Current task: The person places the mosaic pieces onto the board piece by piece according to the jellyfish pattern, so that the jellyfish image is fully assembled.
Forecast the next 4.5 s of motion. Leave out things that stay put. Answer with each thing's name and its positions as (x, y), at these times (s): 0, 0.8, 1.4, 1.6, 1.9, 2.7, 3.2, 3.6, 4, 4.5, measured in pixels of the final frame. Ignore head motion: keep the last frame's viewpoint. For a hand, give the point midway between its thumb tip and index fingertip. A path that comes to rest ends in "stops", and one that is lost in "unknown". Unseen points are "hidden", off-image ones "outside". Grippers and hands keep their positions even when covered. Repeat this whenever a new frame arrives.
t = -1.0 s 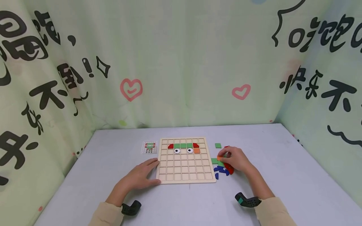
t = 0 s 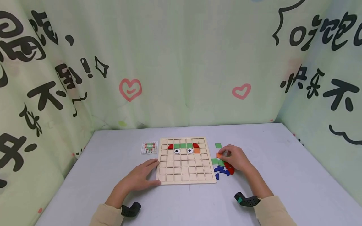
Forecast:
orange square tile: (219, 156) (209, 155) (194, 152) (190, 152) (185, 152) (172, 151) stops
right hand: (223, 155) (214, 154) (198, 152) (194, 152) (190, 152) (177, 150) (176, 151) (176, 151) (176, 151) (186, 149)

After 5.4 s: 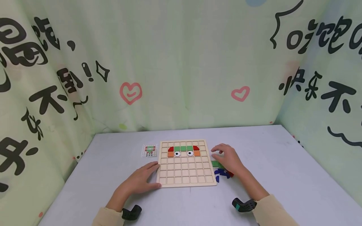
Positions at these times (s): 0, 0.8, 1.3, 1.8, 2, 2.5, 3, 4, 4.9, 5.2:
red quarter-circle tile: hidden (228, 150) (228, 151) (218, 149) (212, 150) (196, 154) (180, 157) (170, 160) stops
right hand: (216, 152) (232, 149) (232, 150) (223, 149) (216, 150) (200, 154) (185, 157) (176, 160) (188, 156) (197, 154)

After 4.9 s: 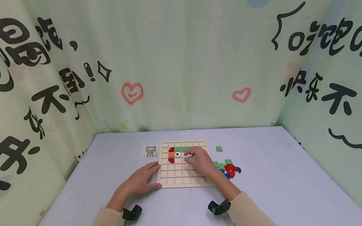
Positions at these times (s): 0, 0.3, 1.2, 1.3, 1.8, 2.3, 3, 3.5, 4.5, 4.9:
green square tile: (216, 164) (216, 164) (216, 164) (216, 164) (215, 164) (211, 161) (185, 160) (179, 160) stops
right hand: (189, 156) (198, 155) (216, 159) (217, 161) (218, 163) (214, 161) (189, 160) (184, 160) stops

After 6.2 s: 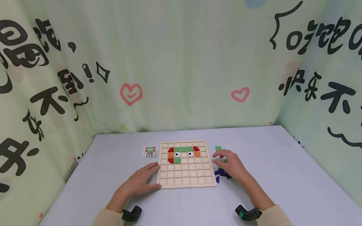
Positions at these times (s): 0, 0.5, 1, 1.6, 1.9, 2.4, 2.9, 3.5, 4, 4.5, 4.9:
green square tile: hidden hidden (228, 162) (229, 162) (227, 160) (214, 158) (198, 160) (188, 159) (185, 160) stops
right hand: (217, 158) (226, 157) (230, 159) (231, 160) (229, 158) (217, 158) (203, 159) (193, 159) (190, 160) (188, 160) (191, 159)

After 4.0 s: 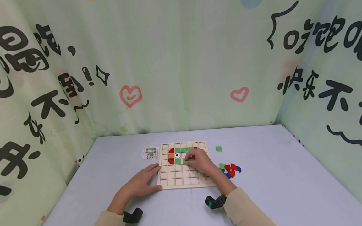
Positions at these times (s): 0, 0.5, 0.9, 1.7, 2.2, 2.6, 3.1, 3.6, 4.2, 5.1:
green square tile: (222, 166) (222, 166) (222, 166) (222, 166) (222, 166) (222, 166) (222, 165) (220, 165) (218, 164) (208, 164)
right hand: (190, 161) (188, 160) (192, 159) (206, 159) (216, 160) (221, 160) (225, 164) (224, 164) (221, 164) (212, 164)

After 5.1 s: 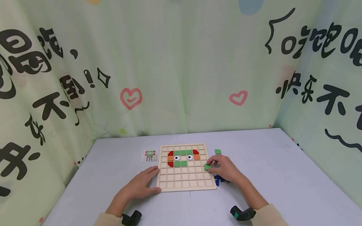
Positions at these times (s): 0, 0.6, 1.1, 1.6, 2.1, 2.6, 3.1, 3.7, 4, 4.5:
green square tile: (208, 167) (195, 166) (191, 164) stops
red quarter-circle tile: hidden (227, 168) (227, 168) (227, 168) (227, 168) (227, 168) (227, 168) (224, 168) (219, 167) (216, 167)
right hand: (211, 166) (201, 166) (196, 164) (195, 163) (205, 161) (220, 162) (229, 166) (226, 166) (221, 166) (217, 167)

